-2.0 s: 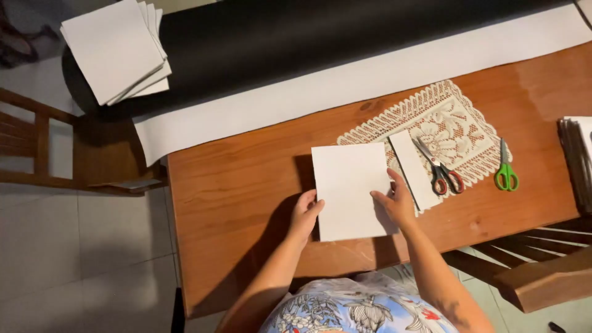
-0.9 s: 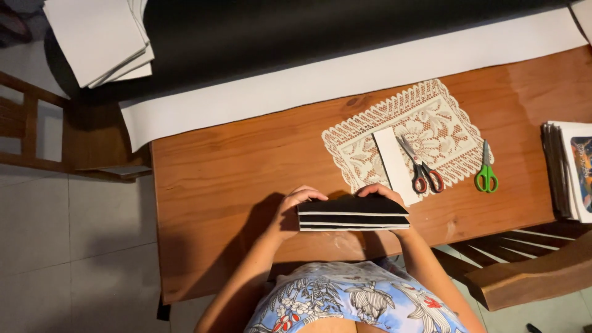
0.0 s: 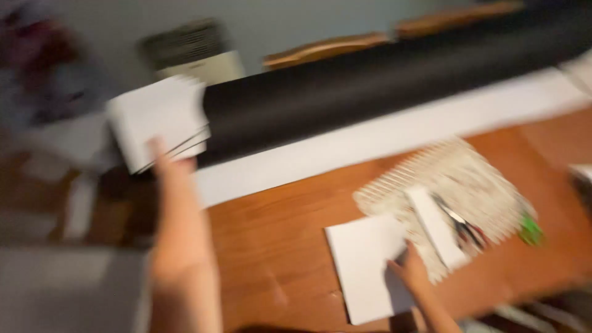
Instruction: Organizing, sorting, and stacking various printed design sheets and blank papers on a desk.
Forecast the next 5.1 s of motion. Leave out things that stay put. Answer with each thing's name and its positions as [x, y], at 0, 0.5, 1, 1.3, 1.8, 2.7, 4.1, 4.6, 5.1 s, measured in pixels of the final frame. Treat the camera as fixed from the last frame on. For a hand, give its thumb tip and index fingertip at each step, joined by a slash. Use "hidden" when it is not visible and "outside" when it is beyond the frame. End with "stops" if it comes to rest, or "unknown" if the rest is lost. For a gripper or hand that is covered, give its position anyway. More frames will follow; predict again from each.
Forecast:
thin stack of white black-backed sheets: [372, 268] [391, 267] [391, 267] [391, 267] hidden hidden hidden hidden hidden
thick stack of white black-backed sheets: [159, 120] [265, 183] [397, 261] [391, 279] [392, 276] [394, 266] [409, 266] stops
right hand: [387, 263]/[407, 240] [383, 246]/[386, 234] [423, 263]/[428, 238] [424, 288]/[416, 260] [412, 280]/[426, 240] [396, 283]/[407, 257] [426, 269]/[427, 243] [425, 277]/[425, 256] [427, 269]/[431, 257]

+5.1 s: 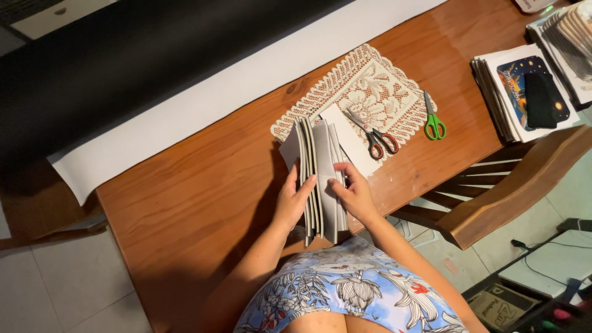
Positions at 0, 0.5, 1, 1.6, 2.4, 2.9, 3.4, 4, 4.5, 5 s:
thick stack of white black-backed sheets: [314, 179] [317, 179] [320, 179] [319, 177] [277, 206] [283, 198] [307, 186] [309, 170] [333, 159] [333, 159]
narrow white offcut strip: [350, 140] [350, 140] [350, 140] [350, 140] [350, 140] [350, 135] [341, 187] hidden hidden hidden
left hand: [315, 174]/[295, 163] [318, 181]/[296, 166] [313, 172]/[305, 162] [302, 171]/[310, 165] [265, 209]/[257, 197] [274, 201]/[264, 191] [304, 189]/[288, 183] [306, 180]/[283, 189] [454, 122]/[445, 108] [522, 104]/[503, 102]
right hand: [333, 180]/[336, 168] [333, 178]/[333, 167] [330, 184]/[332, 174] [321, 186]/[334, 170] [316, 196]/[313, 164] [345, 160]/[350, 158] [359, 219]/[362, 214] outside/[480, 329] outside/[591, 178] [531, 108]/[536, 102]

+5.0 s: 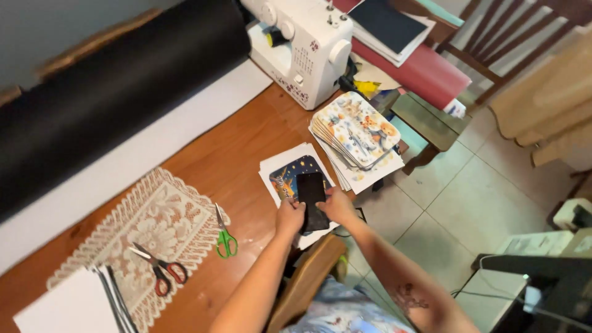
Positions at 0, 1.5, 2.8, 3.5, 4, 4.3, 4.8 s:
black smartphone: [313, 201] [202, 267] stops
left hand: [306, 205]/[296, 202] [295, 188]/[278, 202] [292, 198]/[283, 209] [295, 197]/[289, 208] [290, 196]/[285, 207] [294, 198]/[286, 211] [283, 208]/[273, 207]
right hand: [316, 207]/[327, 196] [317, 200]/[324, 173] [309, 201]/[319, 187] [311, 202]/[321, 191] [303, 191]/[317, 178] [305, 174]/[316, 180] [299, 194]/[306, 166]

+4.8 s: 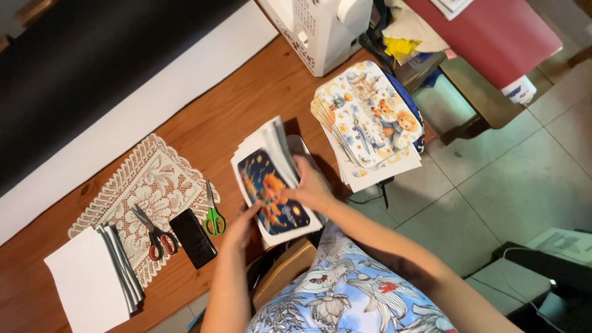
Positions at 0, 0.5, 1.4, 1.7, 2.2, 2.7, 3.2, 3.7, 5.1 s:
stack of sheets with dark blue cartoon print: [274, 190] [256, 193] [224, 93] [250, 77] stops
bunch of pale printed sheets with blue backs: [300, 148] [300, 148] [300, 148] [295, 178] [284, 178] [275, 182] [288, 192] [292, 188] [287, 191]
left hand: [262, 201]/[255, 195] [262, 221]/[222, 186] [215, 100]/[201, 92] [237, 79]/[229, 83] [277, 191]/[262, 188] [275, 185]/[268, 174] [290, 198]/[282, 186] [280, 195]/[278, 187] [292, 199]/[283, 190]
right hand: [271, 199]/[291, 158] [278, 208]/[274, 171] [300, 139]/[298, 129] [312, 190]/[321, 170] [298, 178]/[308, 173] [280, 196]/[279, 181] [283, 218]/[285, 186] [291, 207]/[291, 184] [292, 210]/[292, 183]

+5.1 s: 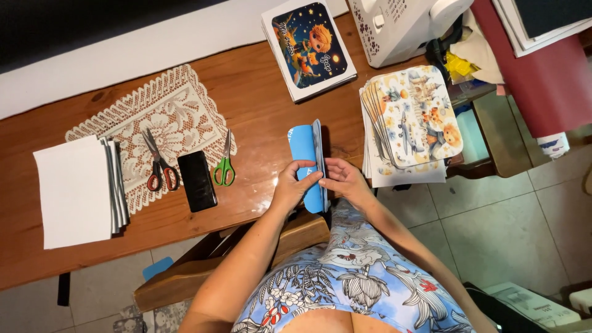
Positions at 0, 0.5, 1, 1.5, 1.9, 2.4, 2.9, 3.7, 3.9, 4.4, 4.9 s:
left hand: [323, 172]/[313, 162] [323, 172]/[313, 163] [310, 169]/[311, 171] [319, 169]/[308, 162] [318, 170]/[304, 165] [320, 171]/[305, 164] [311, 169]/[300, 162] [315, 169]/[305, 161] [313, 169]/[304, 162] [316, 170]/[304, 161] [305, 166]/[304, 170]
right hand: [316, 184]/[321, 159] [317, 180]/[319, 161] [316, 181]/[317, 161] [314, 179]/[315, 159] [312, 180]/[314, 160] [316, 175]/[313, 159] [324, 173]/[321, 155] [315, 177]/[315, 160] [314, 177]/[315, 160] [313, 178]/[315, 160] [321, 172]/[321, 158]

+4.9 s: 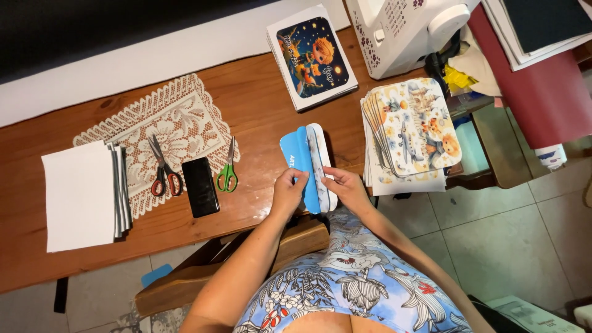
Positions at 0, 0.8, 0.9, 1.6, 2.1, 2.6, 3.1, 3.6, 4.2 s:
left hand: [306, 173]/[306, 177] [307, 172]/[306, 174] [305, 172]/[303, 175] [324, 177]/[312, 161] [317, 179]/[312, 169] [310, 176]/[308, 176] [324, 180]/[313, 164] [323, 179]/[312, 165] [309, 177]/[308, 178]

